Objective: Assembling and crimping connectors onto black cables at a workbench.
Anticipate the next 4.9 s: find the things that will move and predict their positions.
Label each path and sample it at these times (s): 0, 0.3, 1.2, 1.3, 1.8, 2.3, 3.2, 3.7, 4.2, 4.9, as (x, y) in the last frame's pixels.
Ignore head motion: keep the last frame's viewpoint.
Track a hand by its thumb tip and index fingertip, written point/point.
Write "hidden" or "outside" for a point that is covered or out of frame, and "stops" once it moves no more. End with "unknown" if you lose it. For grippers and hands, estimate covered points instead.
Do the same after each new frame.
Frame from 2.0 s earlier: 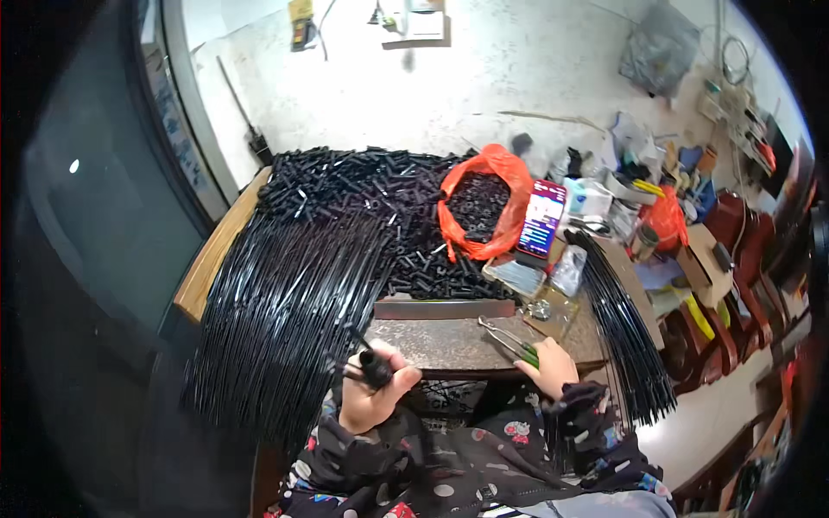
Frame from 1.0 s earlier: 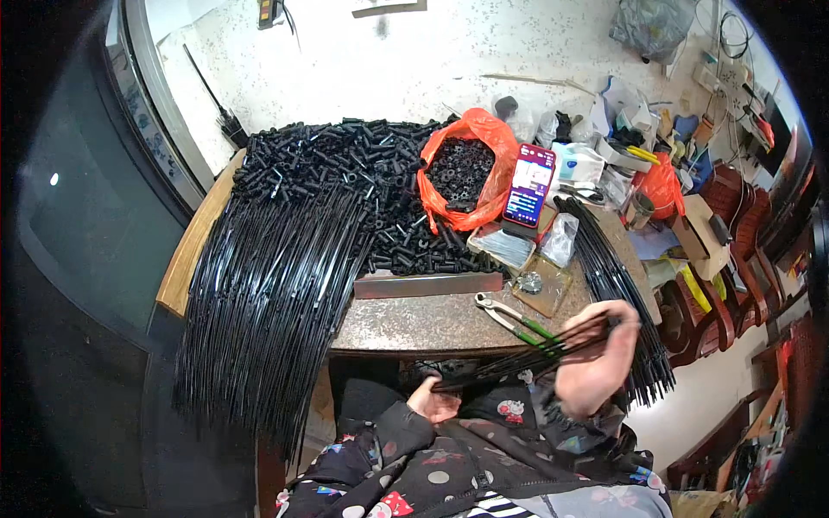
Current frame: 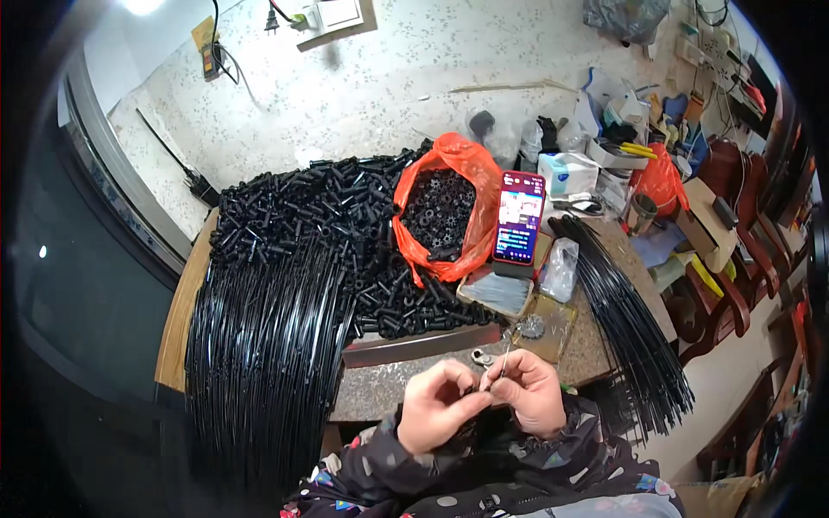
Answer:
black rib bundle with runner: (482, 404) (480, 388) (492, 389) (485, 386) (457, 401) (447, 403) (467, 388) (474, 386) (444, 414) (421, 417)
black plastic notched cap: hidden hidden hidden hidden (456, 354) (442, 363) (483, 354) (474, 363) (443, 400) (415, 404)
thin silver tie wire: (505, 357) (483, 331) (500, 338) (489, 333) (475, 345) (460, 356) hidden hidden hidden hidden
left hand: (490, 409)/(479, 399) (438, 261)/(439, 256) (407, 345)/(412, 342) (421, 400)/(424, 391) (456, 374)/(459, 347) (440, 380)/(448, 357) (457, 372)/(450, 356) (492, 396)/(475, 370) (436, 422)/(477, 398) (425, 432)/(435, 399)
right hand: (505, 396)/(503, 387) (521, 356)/(513, 350) (535, 366)/(526, 357) (526, 362)/(517, 354) (487, 382)/(477, 374) (473, 380)/(477, 360) (500, 379)/(484, 360) (493, 382)/(489, 371) (464, 425)/(477, 337) (484, 436)/(483, 423)

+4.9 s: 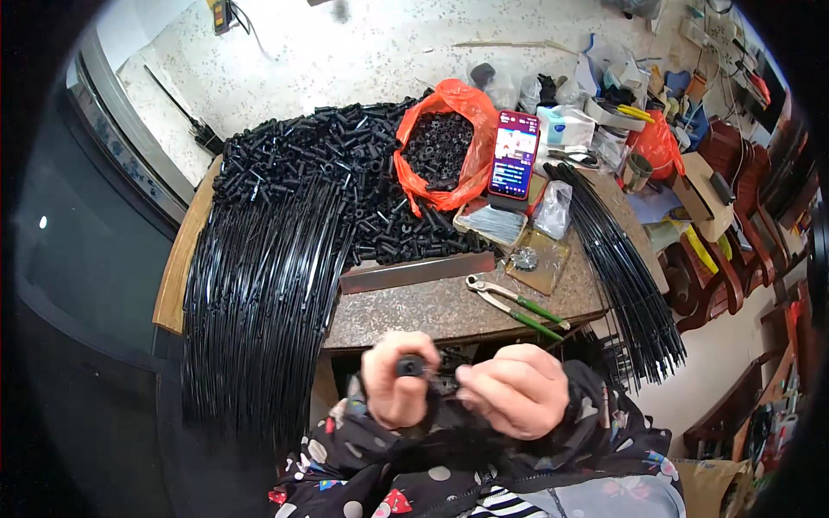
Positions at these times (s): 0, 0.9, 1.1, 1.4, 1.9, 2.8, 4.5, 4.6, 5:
green-handled pincers: (516, 304) (475, 332) (473, 342) (474, 371) (474, 371) (485, 370) (507, 265) (501, 267) (499, 281)
black rib bundle with runner: (417, 381) (390, 336) (393, 345) (408, 341) (407, 337) (422, 339) (406, 369) stops
black plastic notched cap: (411, 368) (389, 324) (394, 325) (401, 327) (402, 323) (417, 325) (404, 364) stops
left hand: (420, 395)/(432, 364) (387, 308)/(416, 281) (388, 326)/(419, 294) (441, 324)/(447, 292) (469, 342)/(448, 298) (497, 354)/(466, 307) (462, 379)/(440, 343) (463, 378)/(441, 343) (460, 371)/(445, 344)
right hand: (481, 403)/(479, 387) (543, 375)/(540, 361) (552, 378)/(544, 365) (524, 427)/(498, 412) (509, 434)/(490, 415) (519, 410)/(495, 392) (547, 296)/(539, 280) (545, 295)/(538, 281) (541, 291)/(536, 283)

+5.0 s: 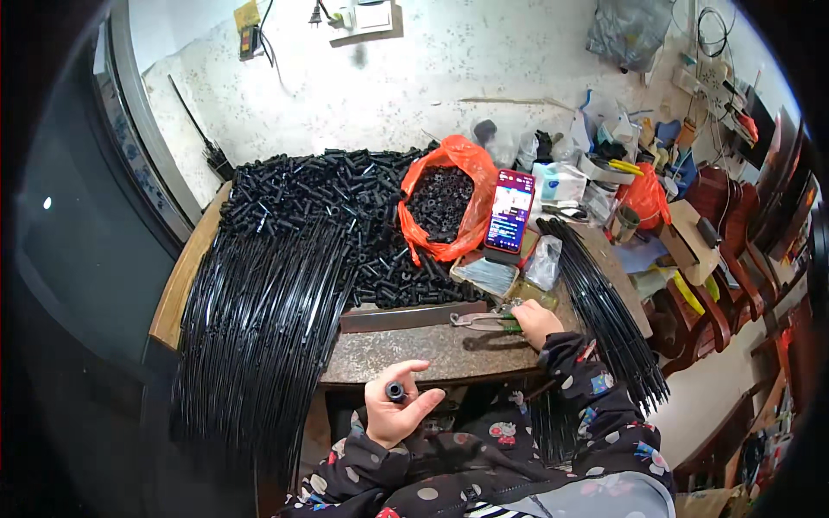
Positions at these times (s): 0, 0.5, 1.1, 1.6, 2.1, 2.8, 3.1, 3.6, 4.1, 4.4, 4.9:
green-handled pincers: (490, 322) (552, 271) (534, 324) (496, 344) (516, 389) (450, 424) (459, 415) (457, 413) (457, 419) (454, 376) (474, 344)
black rib bundle with runner: (396, 395) (435, 407) (492, 416) (449, 401) (448, 403) (411, 387) (416, 387) (405, 382) (407, 386) (395, 380) (326, 399)
black plastic notched cap: (395, 391) (435, 405) (493, 414) (447, 395) (446, 398) (407, 379) (413, 380) (402, 375) (403, 380) (392, 373) (320, 397)
left hand: (446, 405)/(433, 378) (481, 422)/(478, 386) (540, 432)/(517, 358) (503, 413)/(472, 350) (498, 409)/(453, 350) (473, 396)/(457, 363) (466, 379)/(451, 365) (468, 382)/(450, 363) (465, 382)/(448, 365) (449, 377)/(429, 343) (352, 412)/(350, 377)
right hand: (530, 334)/(525, 327) (531, 319)/(539, 308) (526, 368)/(536, 344) (482, 405)/(485, 392) (473, 411)/(488, 391) (516, 451)/(483, 431) (536, 440)/(506, 417) (511, 435)/(486, 401) (499, 444)/(478, 411) (502, 414)/(488, 384) (496, 383)/(506, 355)

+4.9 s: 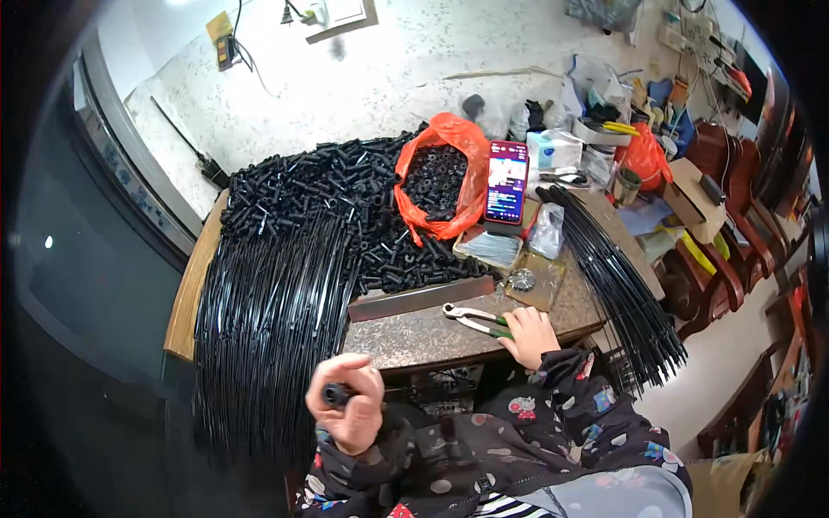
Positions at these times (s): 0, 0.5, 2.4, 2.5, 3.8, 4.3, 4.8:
black rib bundle with runner: (339, 395) (608, 240) hidden hidden hidden hidden hidden
black plastic notched cap: (333, 394) (508, 76) hidden hidden hidden hidden hidden
bunch of loose black ribs: hidden hidden hidden hidden hidden (271, 336) (252, 323)
left hand: (366, 405)/(361, 370) (315, 362)/(354, 329) (380, 369)/(432, 358) (381, 368)/(433, 357) (298, 365)/(281, 363) (290, 369)/(279, 369) (274, 370)/(260, 376)
right hand: (509, 358)/(516, 329) (635, 317)/(647, 280) (451, 460)/(436, 444) (450, 455)/(436, 440) (518, 341)/(503, 328) (540, 341)/(526, 328) (523, 349)/(509, 336)

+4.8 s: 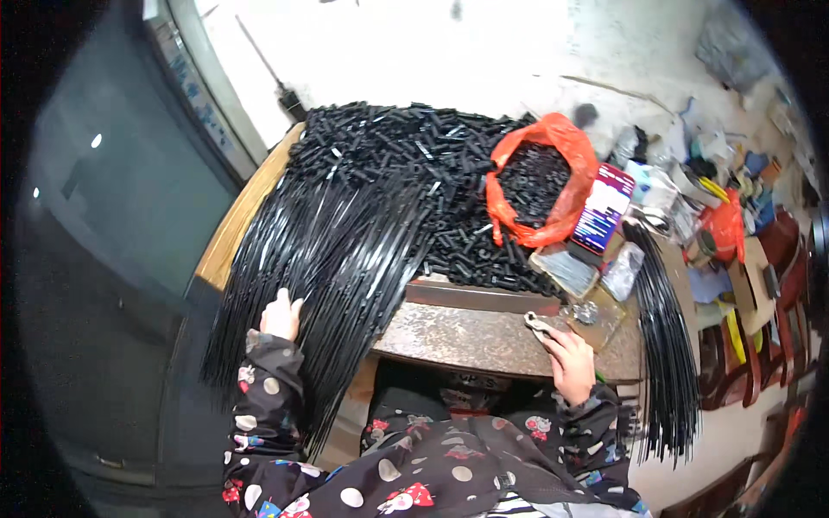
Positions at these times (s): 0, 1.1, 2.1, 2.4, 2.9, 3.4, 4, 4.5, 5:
bunch of loose black ribs: (304, 259) (303, 112) (471, 207) (467, 233) (501, 229) (442, 267) (427, 284) (491, 257) (490, 249)
single black rib: hidden hidden hidden hidden hidden hidden (297, 177) (289, 121) hidden
left hand: (313, 312)/(297, 314) (342, 151)/(343, 160) (523, 280)/(522, 268) (513, 289)/(511, 283) (472, 290)/(484, 290) (397, 197)/(426, 191) (230, 129)/(239, 126) (299, 154)/(308, 156) (353, 302)/(346, 292)
right hand: (566, 372)/(559, 355) (566, 362)/(560, 347) (500, 365)/(507, 330) (514, 348)/(519, 318) (509, 359)/(505, 366) (487, 406)/(488, 399) (494, 420)/(496, 403) (513, 389)/(521, 379) (507, 358)/(509, 354)

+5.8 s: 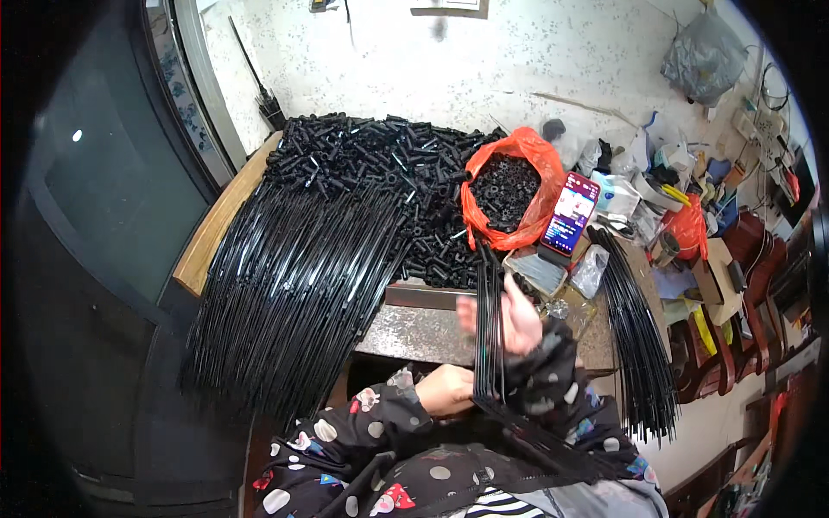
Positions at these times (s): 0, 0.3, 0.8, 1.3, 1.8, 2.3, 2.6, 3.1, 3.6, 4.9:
bunch of loose black ribs: (490, 356) (483, 335) (470, 350) (467, 342) (467, 328) (463, 335) (468, 338) (465, 340) (468, 344) (468, 321)
left hand: (489, 409)/(502, 401) (490, 384)/(497, 360) (465, 406)/(487, 399) (490, 398)/(508, 375) (480, 391)/(495, 372) (483, 392)/(493, 373) (501, 386)/(520, 360) (481, 403)/(498, 386) (492, 396)/(508, 377) (501, 351)/(507, 340)
right hand: (517, 286)/(475, 309) (563, 254)/(515, 264) (504, 303)/(477, 319) (491, 387)/(472, 373) (466, 384)/(463, 367) (488, 376)/(473, 350) (485, 383)/(464, 362) (488, 396)/(471, 358) (493, 396)/(467, 374) (533, 364)/(525, 341)

